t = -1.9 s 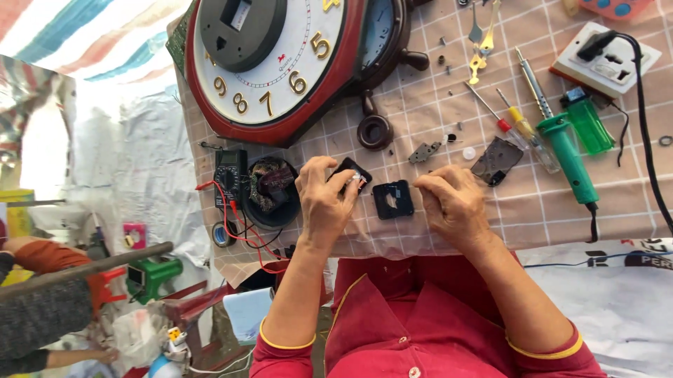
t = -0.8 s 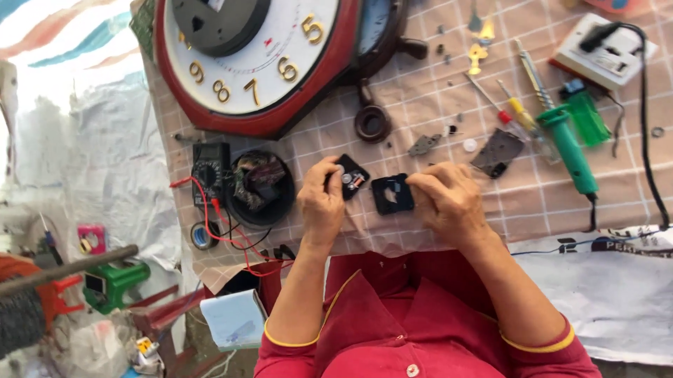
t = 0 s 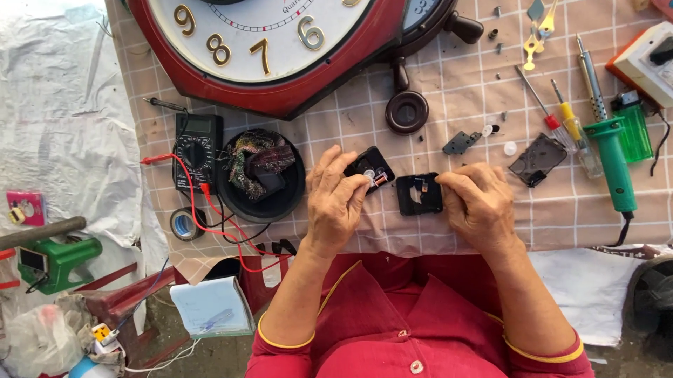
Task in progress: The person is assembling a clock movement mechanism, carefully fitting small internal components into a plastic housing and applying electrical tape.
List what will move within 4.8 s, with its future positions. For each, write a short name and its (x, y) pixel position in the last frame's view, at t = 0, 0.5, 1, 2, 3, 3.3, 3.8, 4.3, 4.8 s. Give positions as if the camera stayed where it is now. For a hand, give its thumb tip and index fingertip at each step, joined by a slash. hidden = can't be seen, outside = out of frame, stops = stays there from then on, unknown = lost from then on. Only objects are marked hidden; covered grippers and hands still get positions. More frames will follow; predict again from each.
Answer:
black clock movement housing with copper coil: (370, 171) (371, 171) (370, 167) (371, 156) (364, 159) (378, 153) (373, 142) stops
square black plastic cover: (419, 194) (419, 194) (419, 194) (419, 194) (419, 194) (419, 194) (419, 194) (424, 196) (450, 196)
razor blade: (424, 186) (422, 185) (423, 184) (424, 186) (425, 186) (425, 186) (473, 172) stops
small white plastic gear: (369, 175) (375, 172) (375, 172) (371, 156) (364, 159) (378, 154) (373, 144) stops
left hand: (370, 182)/(366, 181) (382, 195)/(368, 169) (374, 193)/(357, 159) (366, 183)/(358, 138) (362, 186)/(349, 137) (372, 178)/(368, 138) (371, 177)/(365, 145) (434, 220)/(420, 180) (464, 228)/(441, 181)
right hand: (446, 181)/(442, 181) (448, 181)/(444, 181) (448, 182)/(444, 182) (446, 182)/(443, 183) (452, 184)/(446, 184) (458, 184)/(453, 185) (491, 186)/(483, 188) (543, 206)/(535, 207) (479, 217)/(477, 210)

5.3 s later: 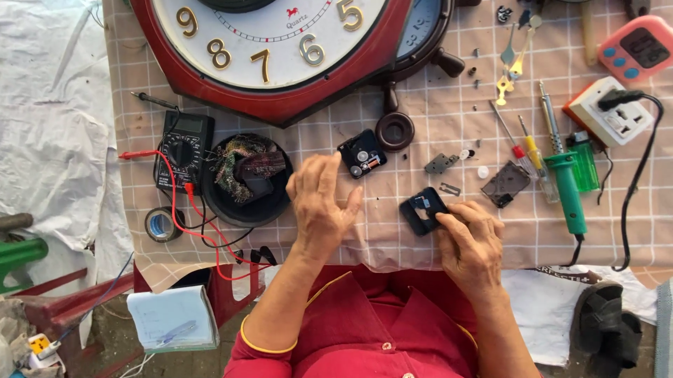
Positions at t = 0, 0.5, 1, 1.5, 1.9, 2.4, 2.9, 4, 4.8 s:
left hand: (361, 189)/(341, 156) (369, 173)/(339, 135) (376, 179)/(351, 146) (367, 172)/(335, 142) (367, 171)/(339, 143) (377, 178)/(346, 141) (377, 174)/(348, 139) (372, 177)/(347, 144) (363, 187)/(332, 146)
right hand: (440, 228)/(438, 214) (441, 220)/(436, 214) (437, 200)/(431, 195) (423, 185)/(419, 175) (511, 200)/(506, 192) (507, 197)/(520, 180) (457, 205)/(462, 195) (433, 191)/(430, 185) (469, 201)/(459, 204)

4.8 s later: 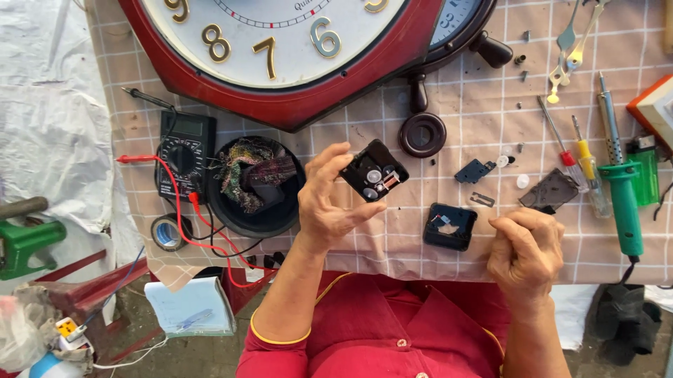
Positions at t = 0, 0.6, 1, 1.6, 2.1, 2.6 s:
small white plastic gear: (373, 176) (377, 180) (381, 183) (377, 185) (366, 190) (371, 188)
left hand: (384, 207)/(350, 160) (385, 215)/(357, 160) (388, 211)/(356, 167) (379, 203)/(354, 168) (368, 212)/(349, 163) (381, 216)/(359, 160)

